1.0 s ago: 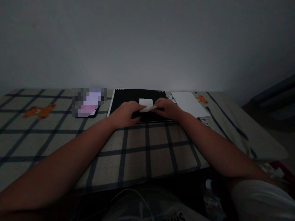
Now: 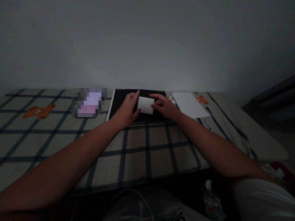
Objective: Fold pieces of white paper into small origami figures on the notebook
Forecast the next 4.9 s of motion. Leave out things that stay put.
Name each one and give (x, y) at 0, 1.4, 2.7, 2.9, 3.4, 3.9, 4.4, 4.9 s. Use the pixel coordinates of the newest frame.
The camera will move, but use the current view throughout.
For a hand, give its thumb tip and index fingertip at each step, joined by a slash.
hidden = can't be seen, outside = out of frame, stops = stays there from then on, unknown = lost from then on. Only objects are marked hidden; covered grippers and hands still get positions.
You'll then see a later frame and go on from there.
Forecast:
left hand: (140, 109)/(141, 91) (142, 103)/(141, 105) (143, 106)/(142, 104) (142, 105)/(141, 105) (140, 103)/(139, 104) (140, 103)/(139, 100) (140, 106)/(141, 101) (142, 106)/(143, 100)
right hand: (151, 106)/(149, 96) (149, 106)/(150, 111) (152, 103)/(152, 106) (152, 103)/(151, 103) (151, 105)/(150, 104) (152, 108)/(148, 104) (151, 109)/(149, 110) (151, 110)/(147, 109)

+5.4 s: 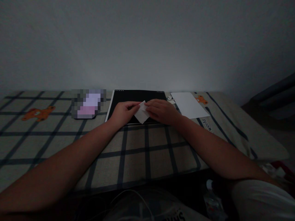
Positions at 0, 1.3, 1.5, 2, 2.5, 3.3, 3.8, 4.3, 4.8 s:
folded white paper: (142, 112) (143, 119) (143, 119) (144, 117) (143, 117) (145, 115) (141, 110) (142, 106) (143, 105)
left hand: (141, 106)/(143, 104) (142, 112)/(145, 111) (142, 112)/(145, 110) (143, 110)/(144, 109) (142, 109)/(142, 109) (143, 108)/(143, 109) (141, 104)/(139, 105) (140, 101)/(141, 101) (140, 102)/(140, 100)
right hand: (148, 113)/(145, 113) (147, 109)/(146, 111) (148, 107)/(146, 110) (148, 109)/(149, 110) (148, 108)/(148, 108) (148, 106)/(150, 104) (146, 117)/(145, 111) (149, 104)/(146, 106) (148, 103)/(146, 103)

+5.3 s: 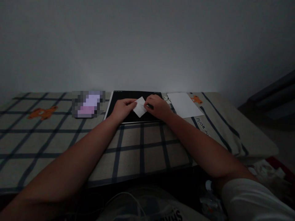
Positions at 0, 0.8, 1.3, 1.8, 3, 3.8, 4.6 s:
folded white paper: (140, 107) (143, 109) (144, 109) (144, 110) stops
left hand: (138, 103)/(138, 101) (140, 105)/(141, 102) (140, 106)/(141, 104) (141, 106)/(142, 105) (142, 106)/(141, 107) (142, 107)/(141, 107) (142, 109)/(140, 111)
right hand: (146, 106)/(145, 107) (148, 102)/(148, 104) (147, 102)/(147, 103) (147, 102)/(149, 102) (147, 104)/(148, 104) (145, 108)/(145, 104) (148, 108)/(143, 100)

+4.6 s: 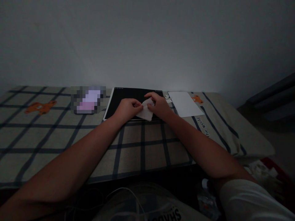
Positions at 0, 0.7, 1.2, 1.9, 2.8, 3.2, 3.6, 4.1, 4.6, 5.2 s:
folded white paper: (146, 110) (145, 103) (145, 99) (148, 102) stops
left hand: (143, 107)/(141, 108) (140, 101)/(138, 103) (137, 101)/(134, 92) (145, 113)/(147, 108) (145, 114)/(147, 109) (147, 121)/(148, 108) (148, 121)/(149, 108) (148, 121)/(149, 107) (147, 121)/(147, 107) (147, 120)/(147, 105)
right hand: (149, 106)/(144, 98) (148, 98)/(150, 99) (150, 99)/(150, 100) (153, 101)/(154, 100) (154, 100)/(152, 102) (154, 101)/(152, 102) (154, 102)/(154, 104) (155, 104)/(154, 106) (156, 107)/(154, 109) (155, 107)/(154, 109)

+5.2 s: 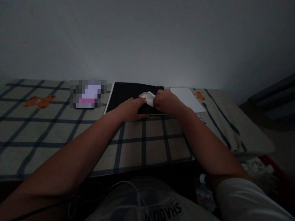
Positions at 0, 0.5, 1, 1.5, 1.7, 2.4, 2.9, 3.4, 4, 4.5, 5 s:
left hand: (147, 116)/(147, 101) (147, 116)/(147, 100) (148, 117)/(148, 101) (149, 116)/(147, 102) (149, 116)/(147, 101) (152, 116)/(148, 102) (152, 116)/(148, 102) (152, 118)/(148, 103) (152, 118)/(150, 104) stops
right hand: (156, 103)/(155, 105) (156, 104)/(154, 106) (156, 105)/(155, 106) (156, 106)/(154, 107) (156, 105)/(154, 107) (149, 109)/(147, 106) (150, 107)/(150, 106) (156, 96)/(154, 97) (152, 96)/(150, 99) (153, 97)/(152, 100) (155, 93)/(154, 101)

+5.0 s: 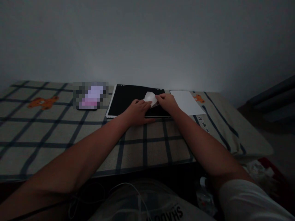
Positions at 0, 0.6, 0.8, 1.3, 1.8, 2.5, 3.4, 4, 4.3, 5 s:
folded white paper: (151, 99) (149, 99) (149, 100) (149, 101) (148, 101) (150, 104) (149, 106) (150, 107) (146, 107) (143, 102)
left hand: (156, 120)/(153, 104) (153, 120)/(152, 107) (150, 118)/(152, 107) (148, 117)/(150, 105) (146, 113)/(149, 107) (148, 112)/(150, 108) (148, 112)/(147, 109) (148, 109)/(145, 108) (142, 106)/(145, 106) (143, 106)/(143, 105)
right hand: (156, 96)/(155, 103) (153, 99)/(150, 101) (151, 100)/(149, 104) (150, 104)/(146, 106) (151, 106)/(145, 104) (152, 102)/(148, 104) (151, 105)/(148, 104) (152, 105)/(151, 107) (150, 108)/(150, 109) (150, 108)/(151, 109)

